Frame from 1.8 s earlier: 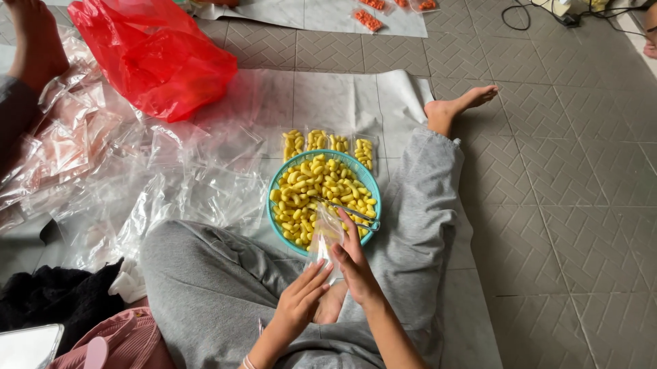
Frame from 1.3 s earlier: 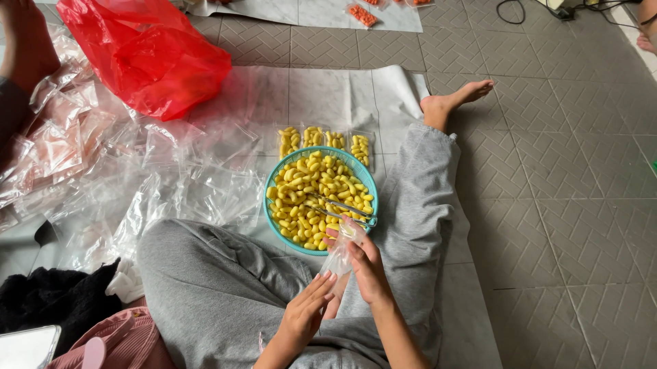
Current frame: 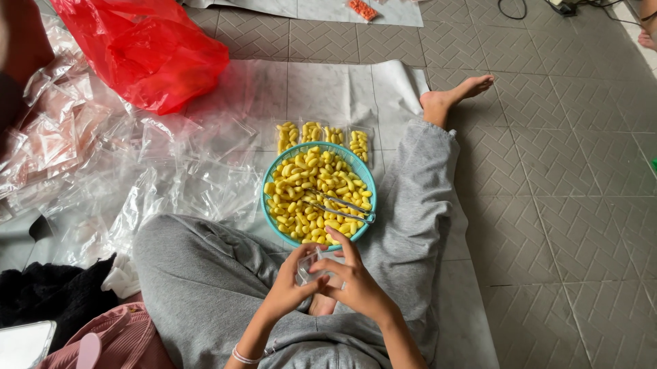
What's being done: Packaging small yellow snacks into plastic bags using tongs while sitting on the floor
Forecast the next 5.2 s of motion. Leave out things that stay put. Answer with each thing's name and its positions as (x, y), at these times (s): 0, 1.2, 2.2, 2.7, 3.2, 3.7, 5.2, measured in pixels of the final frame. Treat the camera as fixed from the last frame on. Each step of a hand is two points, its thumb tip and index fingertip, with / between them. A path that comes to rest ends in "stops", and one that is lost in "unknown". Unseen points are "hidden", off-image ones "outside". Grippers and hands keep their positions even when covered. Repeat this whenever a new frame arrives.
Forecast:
small clear plastic bag: (316, 269) (283, 254) (291, 251) (292, 252) (297, 240) (298, 244) (300, 244)
metal tongs: (343, 207) (341, 211) (362, 216) stops
left hand: (327, 276)/(325, 249) (301, 250)/(287, 240) (306, 249)/(292, 238) (307, 251)/(295, 238) (314, 241)/(297, 225) stops
right hand: (313, 286)/(311, 277) (353, 228)/(357, 220) (353, 218)/(365, 211) (353, 222)/(366, 214) (359, 219)/(374, 213) (356, 215)/(372, 209) (348, 219)/(368, 213)

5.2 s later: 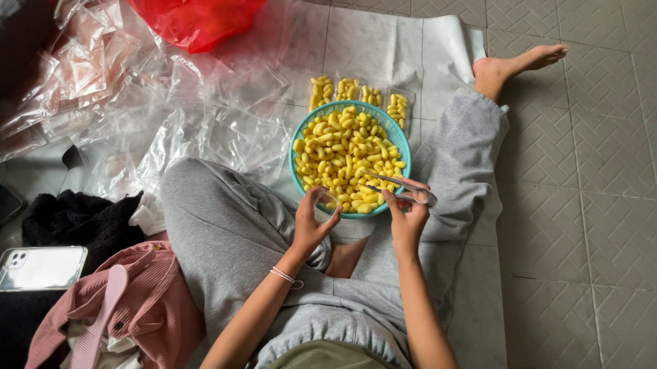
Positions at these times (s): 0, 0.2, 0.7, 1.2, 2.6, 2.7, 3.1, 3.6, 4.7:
metal tongs: (400, 188) (391, 188) (398, 183) (400, 185) (387, 191) (377, 201) (373, 203) (368, 191) (369, 169)
right hand: (382, 186)/(404, 183) (363, 184)/(381, 189) (384, 174)/(394, 173) (396, 179)/(403, 175) (389, 190)/(395, 182) (380, 204)/(387, 192) (377, 209)/(385, 193) (350, 193)/(367, 179) (362, 173)/(379, 164)

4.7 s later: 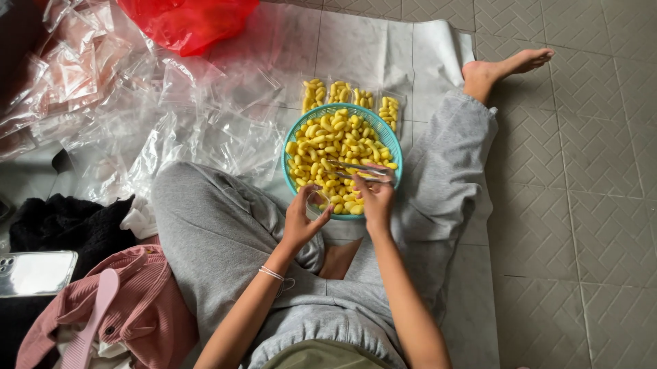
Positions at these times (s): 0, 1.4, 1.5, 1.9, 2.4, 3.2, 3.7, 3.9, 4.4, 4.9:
metal tongs: (361, 170) (371, 187) (371, 187) (383, 188) (370, 199) (389, 188) (375, 192) (383, 192) (376, 200) (375, 200)
right hand: (354, 174)/(371, 165) (359, 181)/(366, 183) (355, 178)/(361, 194) (386, 187)/(389, 184) (372, 203)/(380, 190) (388, 189)/(397, 184) (367, 190)/(376, 190) (381, 193)/(394, 188) (376, 202)/(385, 193) (369, 202)/(382, 192)

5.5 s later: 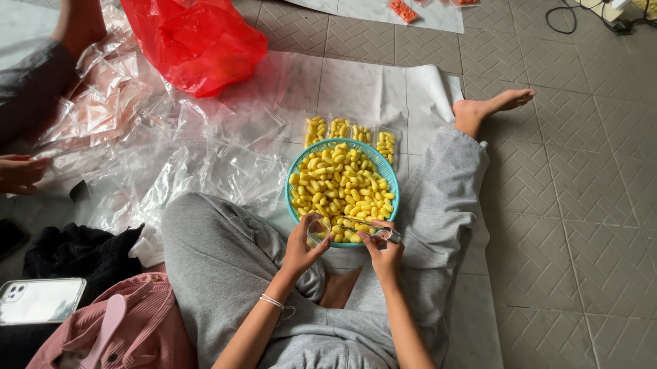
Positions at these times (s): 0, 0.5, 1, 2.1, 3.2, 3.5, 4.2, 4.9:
small clear plastic bag: (317, 232) (317, 231) (319, 231) (318, 229) (301, 258) (308, 242) stops
metal tongs: (372, 229) (385, 221) (362, 226) (385, 220) (375, 222) (376, 226) (366, 228) (355, 232)
left hand: (335, 236)/(320, 216) (335, 237)/(319, 217) (338, 236)/(321, 215) (331, 229)/(319, 214) (316, 259)/(300, 240) (325, 244)/(309, 224) (326, 246)/(309, 225) (330, 245)/(309, 223)
right hand: (356, 229)/(369, 241) (388, 223)/(397, 220) (369, 228)/(378, 215) (387, 222)/(392, 220) (357, 219)/(373, 210) (361, 222)/(376, 213) (379, 224)/(375, 218) (365, 228)/(370, 225)

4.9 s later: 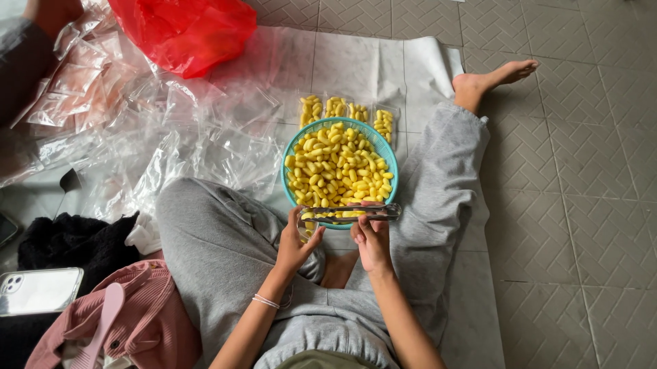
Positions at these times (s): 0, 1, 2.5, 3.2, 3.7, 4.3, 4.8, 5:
metal tongs: (352, 213) (371, 194) (377, 191) (378, 192) (377, 192) (377, 193) (375, 194) (372, 194)
left hand: (327, 228)/(305, 205) (320, 226)/(302, 206) (319, 223)/(300, 204) (320, 224)/(300, 204) (318, 223)/(299, 205) (309, 217)/(298, 204) stops
right hand: (362, 210)/(367, 206) (360, 188)/(369, 193) (377, 187)/(384, 186) (384, 188)/(388, 184) (382, 191)/(387, 186) (383, 190)/(388, 186) (364, 195)/(379, 185) (366, 194)/(379, 186)

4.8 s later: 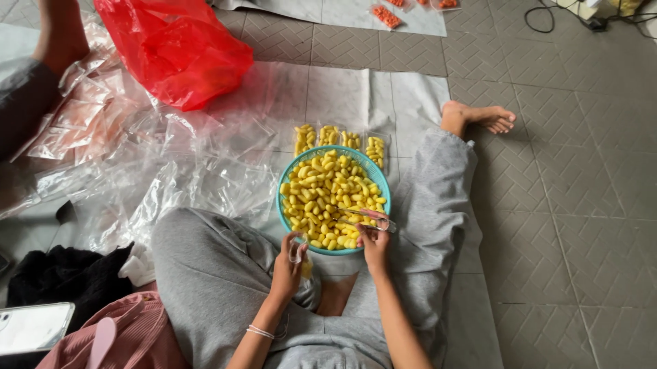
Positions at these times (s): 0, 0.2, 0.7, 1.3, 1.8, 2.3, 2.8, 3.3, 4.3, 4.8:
metal tongs: (368, 218) (365, 218) (363, 225) (353, 227) (364, 226) (350, 234) (364, 221) (358, 201) (368, 214) (366, 219)
yellow snack piece: hidden hidden hidden hidden (319, 225) (305, 245) hidden hidden hidden hidden
left hand: (306, 245)/(301, 234) (308, 245)/(295, 232) (311, 246)/(295, 230) (311, 246)/(294, 230) (314, 249)/(296, 233) (323, 259)/(304, 235) (318, 254)/(302, 234) (312, 250)/(296, 232) (320, 256)/(301, 235) (317, 254)/(300, 235)
right hand: (356, 220)/(371, 209) (358, 219)/(371, 210) (364, 220)/(367, 216) (341, 231)/(347, 244) (370, 221)/(366, 226) (349, 231)/(354, 230) (353, 224)/(371, 214) (340, 195)/(360, 221) (362, 218)/(378, 203) (353, 211)/(366, 225)

